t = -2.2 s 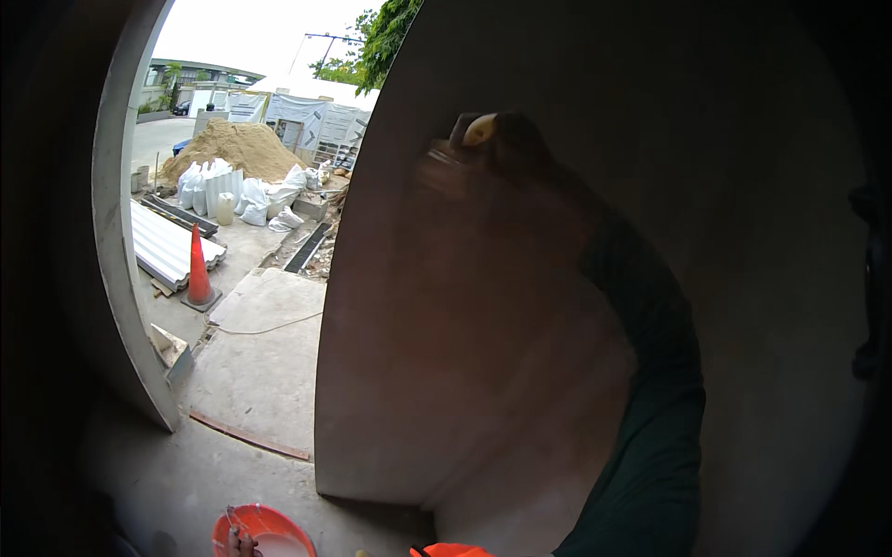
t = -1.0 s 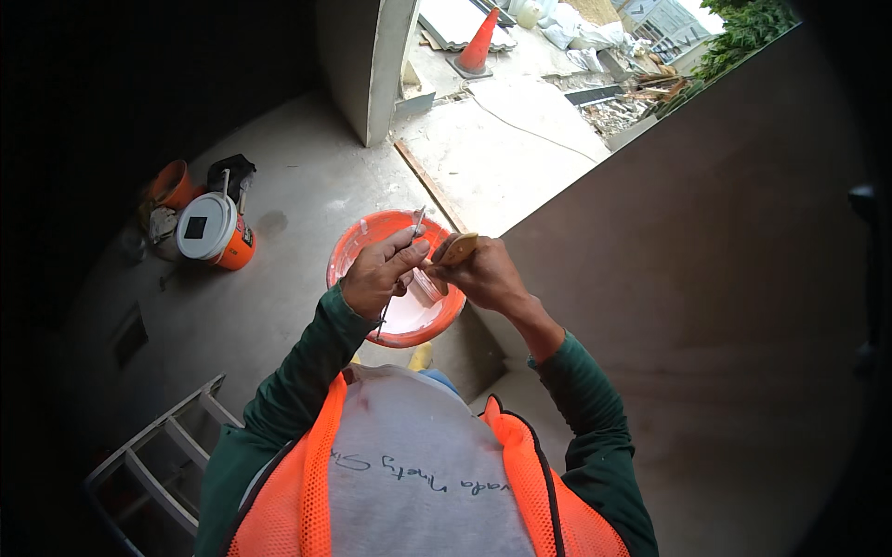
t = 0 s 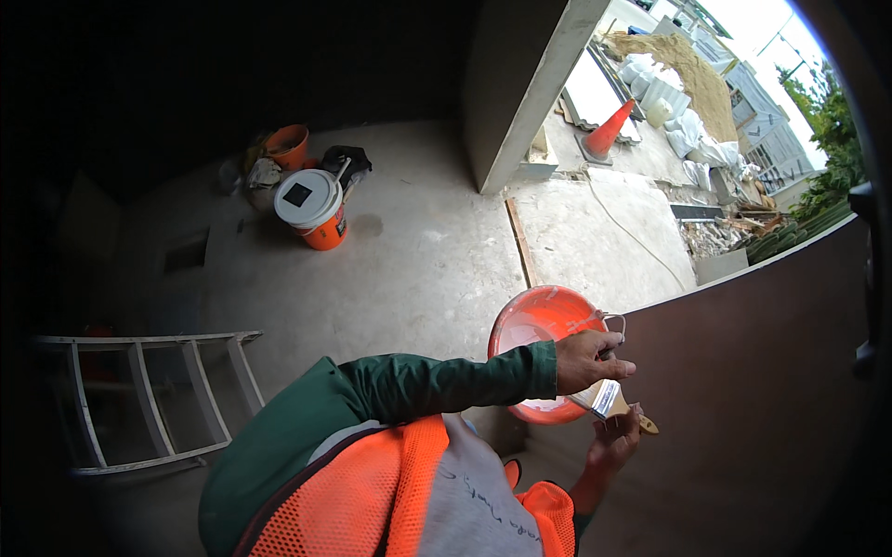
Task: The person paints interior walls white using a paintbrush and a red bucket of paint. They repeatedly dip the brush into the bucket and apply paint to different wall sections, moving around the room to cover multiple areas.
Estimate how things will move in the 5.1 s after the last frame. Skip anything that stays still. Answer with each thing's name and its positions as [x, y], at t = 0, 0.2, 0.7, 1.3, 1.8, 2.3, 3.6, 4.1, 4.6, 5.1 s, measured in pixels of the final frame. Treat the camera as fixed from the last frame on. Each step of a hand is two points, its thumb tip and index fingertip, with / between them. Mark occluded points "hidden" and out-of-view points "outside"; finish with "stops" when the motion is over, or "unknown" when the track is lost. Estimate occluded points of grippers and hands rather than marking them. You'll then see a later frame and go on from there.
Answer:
wooden-handled paintbrush: [613, 405] [646, 417] [826, 412] [794, 382] [753, 352] [690, 378] [634, 412] [636, 384] [640, 397] [679, 427]
red paint bucket: [551, 354] [558, 359] [518, 345] [455, 316] [450, 321] [439, 318] [465, 317] [461, 318] [455, 317] [453, 316]
left hand: [630, 371]/[611, 367] [634, 371]/[621, 365] [536, 329]/[538, 314] [462, 281]/[467, 270] [456, 286]/[461, 274] [445, 286]/[447, 274] [471, 280]/[473, 270] [470, 284]/[470, 273] [461, 284]/[462, 274] [459, 280]/[464, 271]
right hand: [638, 408]/[628, 404] [661, 436]/[658, 415] [821, 416]/[828, 412] [790, 397]/[793, 391] [756, 367]/[757, 355] [695, 381]/[694, 379] [639, 418]/[638, 415] [632, 389]/[632, 384] [635, 401]/[636, 397] [669, 433]/[671, 428]

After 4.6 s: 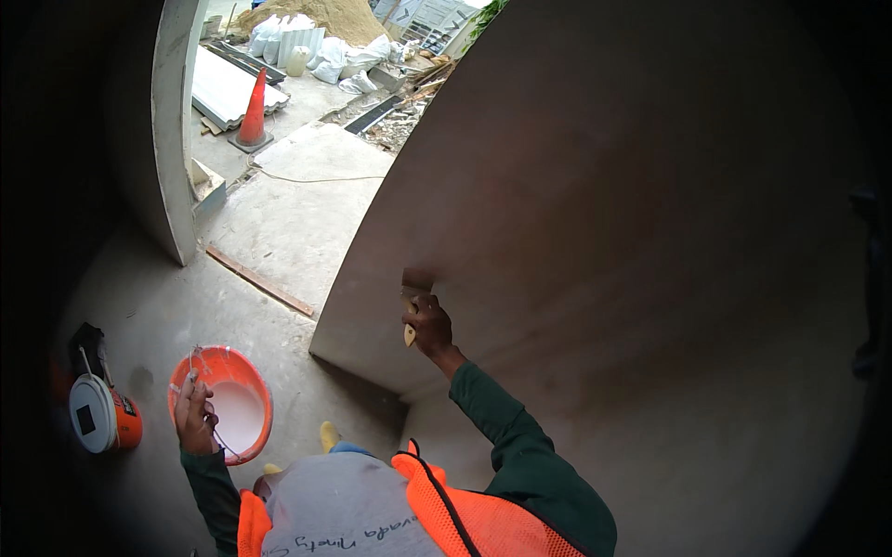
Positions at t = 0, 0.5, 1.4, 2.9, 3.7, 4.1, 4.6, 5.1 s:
wooden-handled paintbrush: [413, 304] [468, 293] [579, 143] [269, 375] [328, 384] [804, 140] [773, 37] hidden
red paint bucket: [222, 405] [223, 402] [243, 359] [237, 410] [253, 395] [282, 334] hidden hidden
left hand: [196, 381]/[196, 368] [197, 376]/[197, 362] [221, 369]/[220, 346] [236, 371]/[248, 359] [234, 354]/[262, 338] [247, 314]/[267, 299] [229, 336]/[229, 307] [213, 327]/[212, 298]
right hand: [413, 310]/[410, 308] [465, 305]/[462, 300] [586, 159]/[590, 151] [273, 384]/[278, 379] [348, 379]/[352, 378] [823, 182]/[819, 170] [791, 45]/[793, 40] unknown

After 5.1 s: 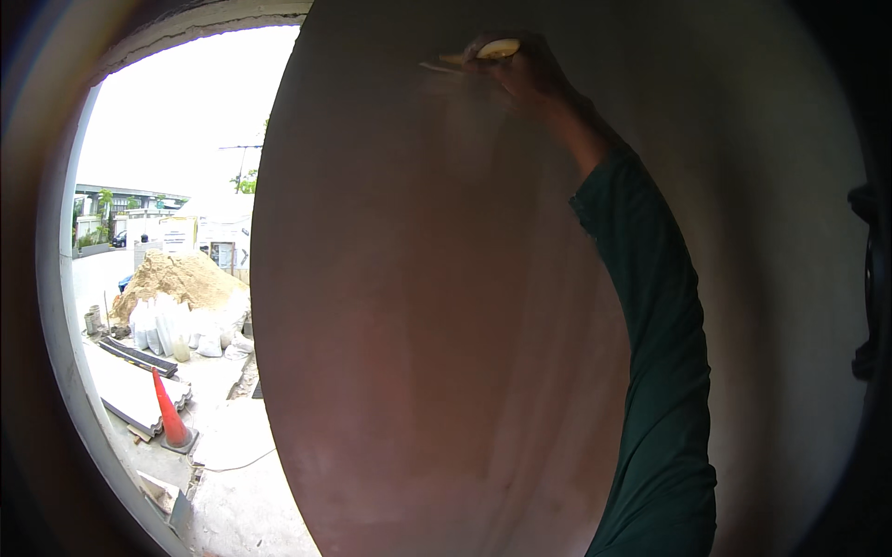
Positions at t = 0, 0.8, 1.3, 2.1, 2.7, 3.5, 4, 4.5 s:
wooden-handled paintbrush: [468, 57] [509, 163] [544, 140] [596, 106] [582, 77] [510, 194] [528, 100] outside
right hand: [471, 67]/[473, 60] [512, 160]/[514, 148] [548, 144]/[549, 139] [599, 110]/[601, 107] [582, 85]/[582, 81] [512, 208]/[515, 200] [503, 116]/[504, 111] outside

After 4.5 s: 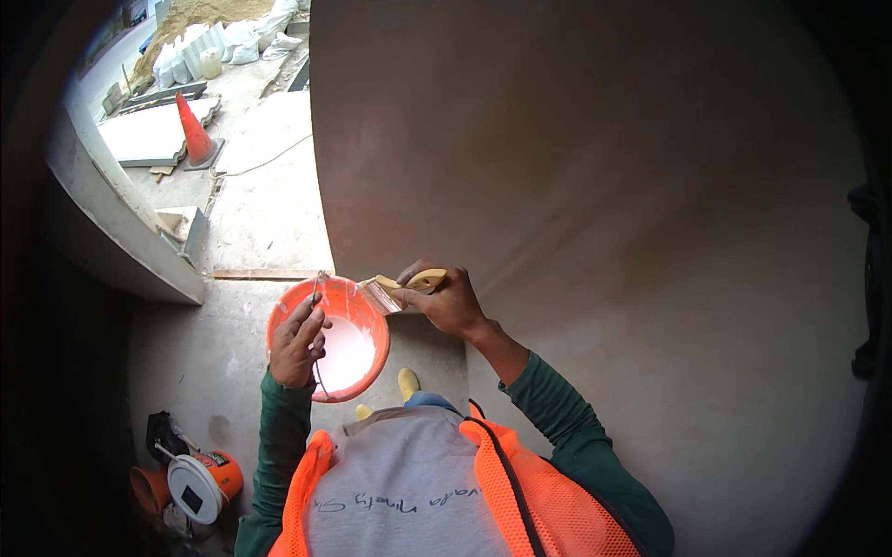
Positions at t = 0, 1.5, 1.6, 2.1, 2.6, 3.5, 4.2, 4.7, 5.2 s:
wooden-handled paintbrush: [399, 288] outside hidden hidden outside [571, 65] [465, 120] hidden [653, 34]
red paint bucket: [329, 338] [325, 341] [312, 347] [290, 345] [295, 358] [284, 365] [287, 366] [290, 363] [299, 344]
left hand: [317, 310]/[320, 294] [333, 306]/[334, 283] [315, 312]/[313, 291] [288, 353]/[277, 318] [293, 360]/[283, 325] [265, 341]/[266, 324] [271, 339]/[272, 323] [271, 335]/[273, 319] [290, 348]/[281, 319]
right hand: [403, 292]/[407, 283] [709, 17]/[710, 5] unknown

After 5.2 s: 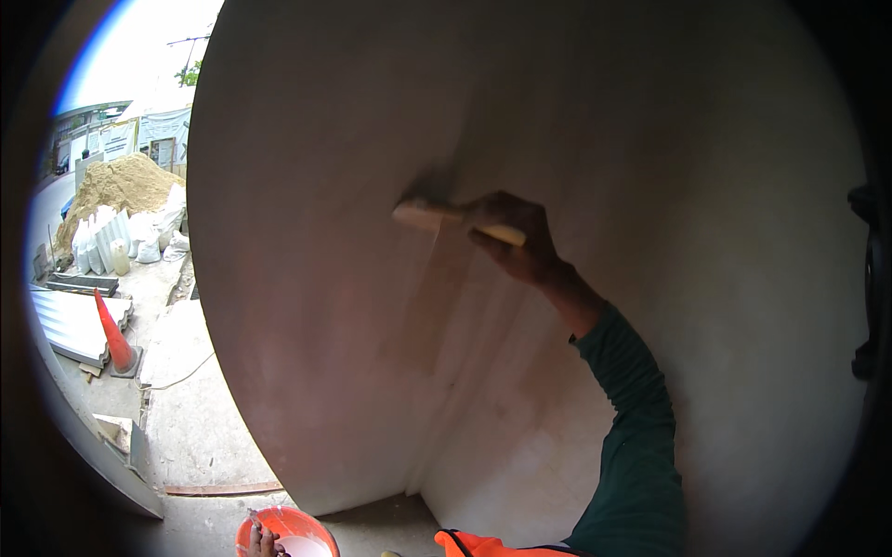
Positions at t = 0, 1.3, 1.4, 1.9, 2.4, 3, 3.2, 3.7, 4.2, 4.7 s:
wooden-handled paintbrush: [457, 220] [260, 529] [228, 537] outside outside outside outside [483, 338] [487, 285] [431, 315]
red paint bucket: [287, 539] outside outside outside hidden hidden outside outside outside outside
left hand: [280, 543]/[263, 521] outside outside unknown
right hand: [473, 237]/[474, 226] [266, 514]/[265, 515] [239, 527]/[239, 529] outside outside outside outside [492, 356]/[494, 352] [481, 316]/[481, 310] [434, 341]/[434, 337]

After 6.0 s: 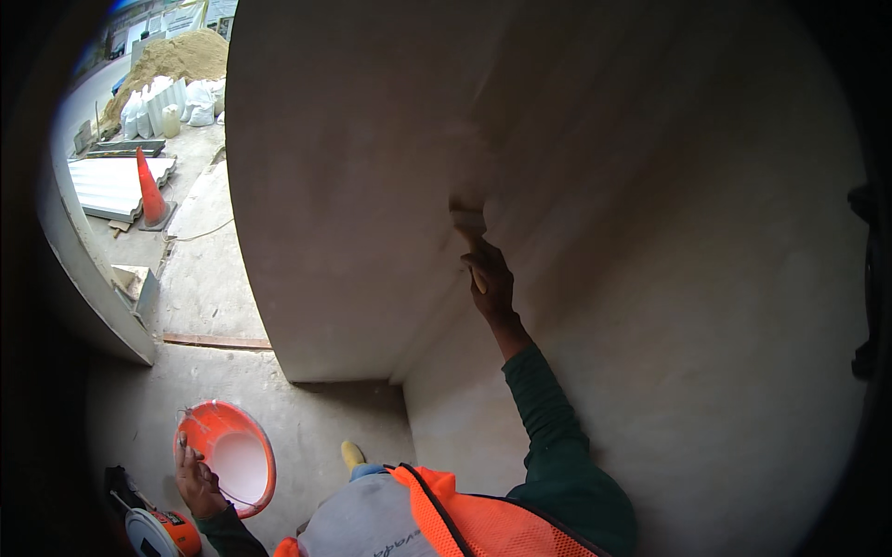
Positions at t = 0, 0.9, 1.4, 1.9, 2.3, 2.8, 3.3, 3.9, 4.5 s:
wooden-handled paintbrush: [474, 238] [450, 298] [432, 338] [435, 316] [518, 222] [522, 116] [424, 201] [389, 231] [421, 269]
red paint bucket: [226, 458] [232, 461] [226, 457] [231, 454] [226, 458] [230, 459] [232, 462] [243, 469] [238, 485]
left hand: [183, 450]/[179, 432] [190, 449]/[185, 432] [182, 452]/[175, 430] [183, 451]/[180, 433] [185, 450]/[182, 434] [187, 447]/[187, 434] [199, 448]/[195, 429] [217, 460]/[209, 443] [208, 473]/[201, 456]
right hand: [474, 272]/[469, 258] [451, 318]/[449, 310] [434, 334]/[434, 333] [430, 319]/[431, 318] [507, 256]/[506, 251] [553, 126]/[545, 125] [449, 196]/[448, 195] [407, 218]/[402, 222] [439, 251]/[436, 254]

